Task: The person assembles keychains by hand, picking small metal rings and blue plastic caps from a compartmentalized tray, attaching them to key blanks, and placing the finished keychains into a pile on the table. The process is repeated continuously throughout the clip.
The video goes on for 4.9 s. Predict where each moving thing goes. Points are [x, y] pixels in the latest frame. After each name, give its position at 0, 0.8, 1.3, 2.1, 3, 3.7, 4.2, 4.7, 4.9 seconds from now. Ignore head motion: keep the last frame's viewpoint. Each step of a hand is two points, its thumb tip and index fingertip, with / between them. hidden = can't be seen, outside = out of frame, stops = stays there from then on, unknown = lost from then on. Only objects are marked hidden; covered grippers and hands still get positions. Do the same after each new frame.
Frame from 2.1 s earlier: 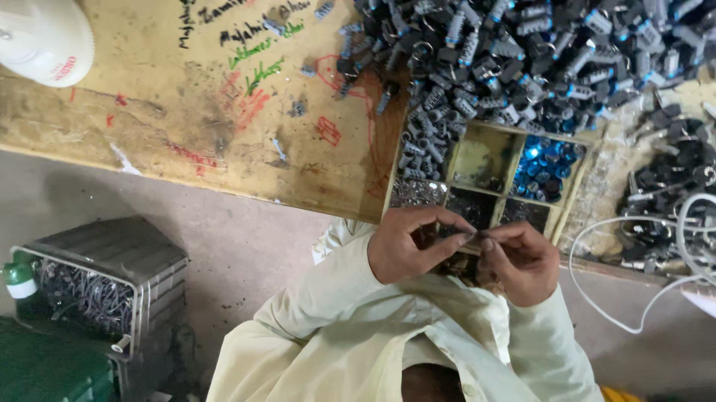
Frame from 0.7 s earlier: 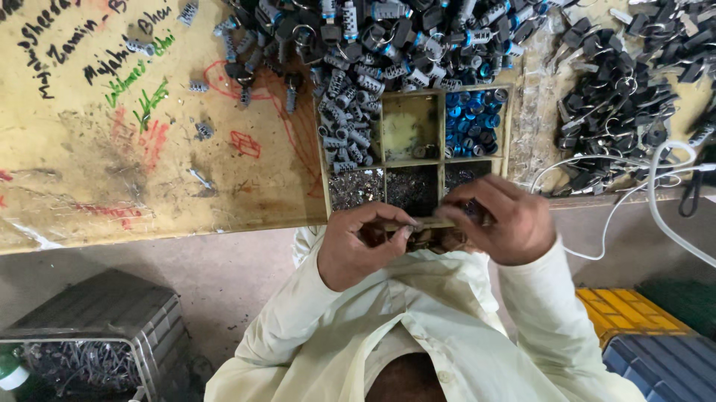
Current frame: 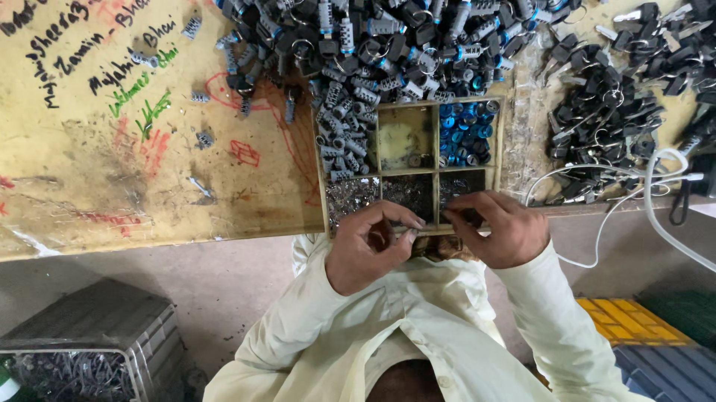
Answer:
grey slotted lock cylinder: hidden hidden hidden hidden [494, 193] [432, 216] [409, 219] [416, 227] [419, 231]
tiny metal lock insert: [417, 229] [411, 222] [375, 233] [362, 220] hidden [424, 211] [402, 215] hidden hidden
left hand: [410, 238]/[413, 228] [403, 228]/[414, 220] [368, 244]/[369, 230] [356, 224]/[356, 217] [449, 201]/[448, 187] [418, 219]/[413, 211] [400, 225]/[387, 215] [405, 225]/[392, 206] [412, 242]/[414, 222]
right hand: [455, 218]/[461, 208] [422, 233]/[437, 230] [391, 243]/[379, 234] [390, 184]/[397, 173] [493, 202]/[508, 187] [440, 222]/[442, 205] [422, 223]/[418, 205] [419, 220]/[415, 209] [408, 237]/[426, 226]

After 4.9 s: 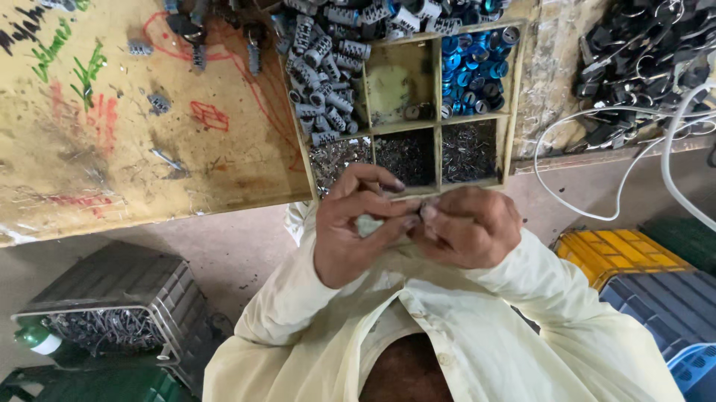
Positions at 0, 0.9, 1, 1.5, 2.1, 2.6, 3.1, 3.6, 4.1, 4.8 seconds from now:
grey slotted lock cylinder: [421, 209] [422, 193] [417, 198] [417, 189] [425, 207] [430, 202] [431, 195] [431, 188] [567, 62] [567, 62]
blue round cap: hidden [430, 184] [426, 192] [420, 186] [427, 205] [434, 201] [412, 214] [450, 186] [572, 75] [572, 75]
black-headed keys on a ring: hidden hidden hidden hidden hidden [523, 204] [436, 230] [487, 195] [573, 102] [573, 102]
left hand: [413, 222]/[415, 199] [411, 210]/[423, 186] [405, 211]/[419, 189] [406, 201]/[412, 173] [421, 219]/[422, 194] [423, 213]/[433, 189] [404, 227]/[409, 208] [406, 224]/[418, 188] [360, 192]/[352, 184] [351, 199]/[345, 185]
right hand: [408, 214]/[429, 206] [437, 195]/[451, 192] [430, 193]/[444, 180] [435, 191]/[434, 184] [560, 88]/[591, 74] [498, 216]/[501, 202] [441, 231]/[433, 216] [482, 200]/[492, 181] [477, 135]/[480, 122] [406, 191]/[410, 177]

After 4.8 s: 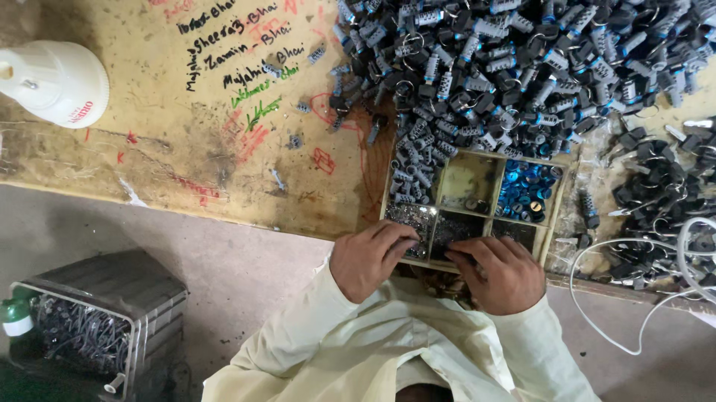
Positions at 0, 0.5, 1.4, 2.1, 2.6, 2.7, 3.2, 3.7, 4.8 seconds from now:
tiny metal lock insert: hidden hidden [463, 257] [455, 253] [455, 253] [457, 253] [458, 254] [461, 258] [481, 268]
left hand: [411, 247]/[410, 236] [420, 248]/[424, 239] [453, 256]/[460, 248] [448, 258]/[449, 248] [448, 259]/[450, 250] [450, 259]/[451, 250] [451, 259]/[453, 251] [454, 262]/[455, 254] [475, 269]/[479, 263]
right hand: [453, 257]/[460, 247] [451, 256]/[455, 247] [475, 261]/[469, 259] [468, 266]/[474, 254] [480, 258]/[483, 255] [478, 262]/[478, 260] [476, 260]/[477, 248] [470, 267]/[475, 261] [519, 266]/[529, 260]

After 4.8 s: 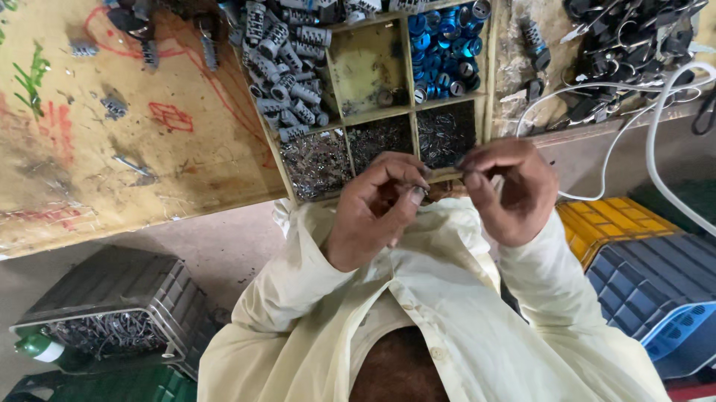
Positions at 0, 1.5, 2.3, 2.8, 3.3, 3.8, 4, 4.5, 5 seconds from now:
grey slotted lock cylinder: hidden hidden [394, 204] [382, 205] [420, 226] [384, 196] [394, 188] [404, 189] [417, 214]
blue round cap: hidden hidden hidden hidden hidden hidden [451, 121] [411, 186] [421, 213]
tiny metal lock insert: [424, 190] [331, 198] [378, 206] [376, 198] hidden hidden hidden hidden hidden
left hand: [417, 196]/[421, 183] [326, 206]/[328, 192] [377, 216]/[365, 206] [374, 215]/[359, 205] [417, 243]/[408, 209] [384, 219]/[386, 201] [388, 211]/[390, 178] [391, 200]/[396, 175] [413, 226]/[417, 202]
right hand: [470, 169]/[481, 159] [353, 214]/[335, 192] [400, 202]/[407, 188] [394, 195]/[396, 194] [408, 236]/[438, 243] [451, 80]/[468, 72] [459, 131]/[471, 126] [433, 189]/[437, 177] [479, 136]/[502, 122]

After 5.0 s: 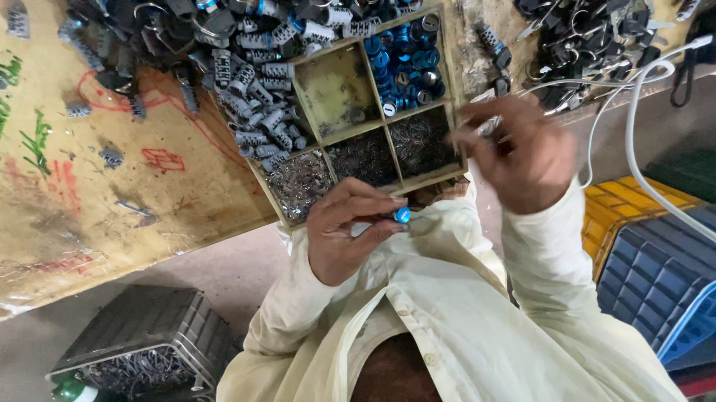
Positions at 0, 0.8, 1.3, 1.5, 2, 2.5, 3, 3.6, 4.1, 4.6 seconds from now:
grey slotted lock cylinder: [488, 37] [399, 158] hidden hidden hidden hidden hidden hidden hidden hidden
grey slotted lock cylinder: [398, 217] [379, 209] [363, 276] hidden hidden hidden hidden hidden hidden hidden
blue round cap: [497, 48] [402, 168] hidden hidden hidden hidden hidden hidden hidden hidden
blue round cap: [403, 214] [386, 206] [372, 269] hidden hidden hidden hidden hidden hidden hidden
black-headed keys on a ring: [502, 73] [413, 188] [380, 255] hidden hidden hidden hidden hidden hidden hidden
tiny metal lock insert: hidden hidden hidden hidden hidden hidden [364, 191] [389, 198] [387, 200] [378, 200]
left hand: [397, 229]/[397, 205] [379, 222]/[382, 203] [358, 281]/[345, 239] [337, 249]/[319, 221] [321, 213]/[307, 208] [330, 223]/[325, 208] [348, 210]/[337, 196] [373, 212]/[379, 193] stops
right hand: [448, 132]/[468, 115] [430, 201]/[443, 190] [393, 253]/[382, 232] [380, 153]/[397, 94] [385, 188]/[381, 176] [379, 185]/[376, 174] [397, 187]/[397, 178] [410, 194]/[404, 190] [407, 194]/[401, 196] [396, 185]/[413, 160]

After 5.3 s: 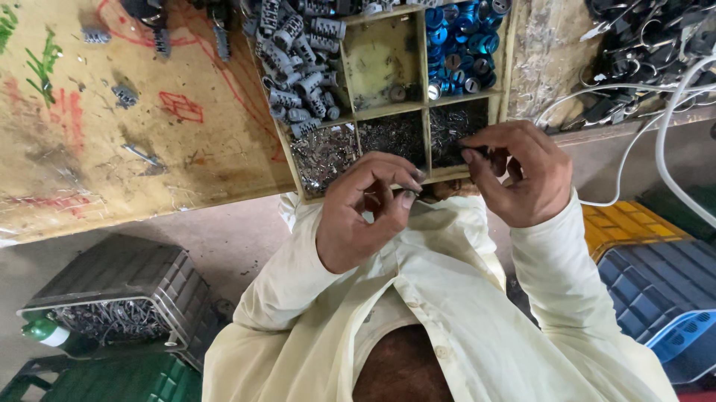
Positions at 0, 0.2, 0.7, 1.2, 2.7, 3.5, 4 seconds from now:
grey slotted lock cylinder: hidden hidden hidden hidden hidden [389, 201] [373, 204]
tiny metal lock insert: [412, 192] [408, 189] [422, 188] [410, 184] [297, 199] [372, 203] [368, 196]
left hand: [403, 204]/[407, 191] [405, 197]/[411, 185] [409, 190]/[419, 182] [396, 188]/[410, 182] [293, 209]/[294, 198] [363, 216]/[359, 209] [366, 213]/[350, 203]
right hand: [472, 153]/[476, 141] [471, 150]/[479, 140] [436, 199]/[454, 190] [419, 194]/[436, 184] [321, 210]/[306, 183] [398, 198]/[399, 184] [389, 200]/[381, 191]

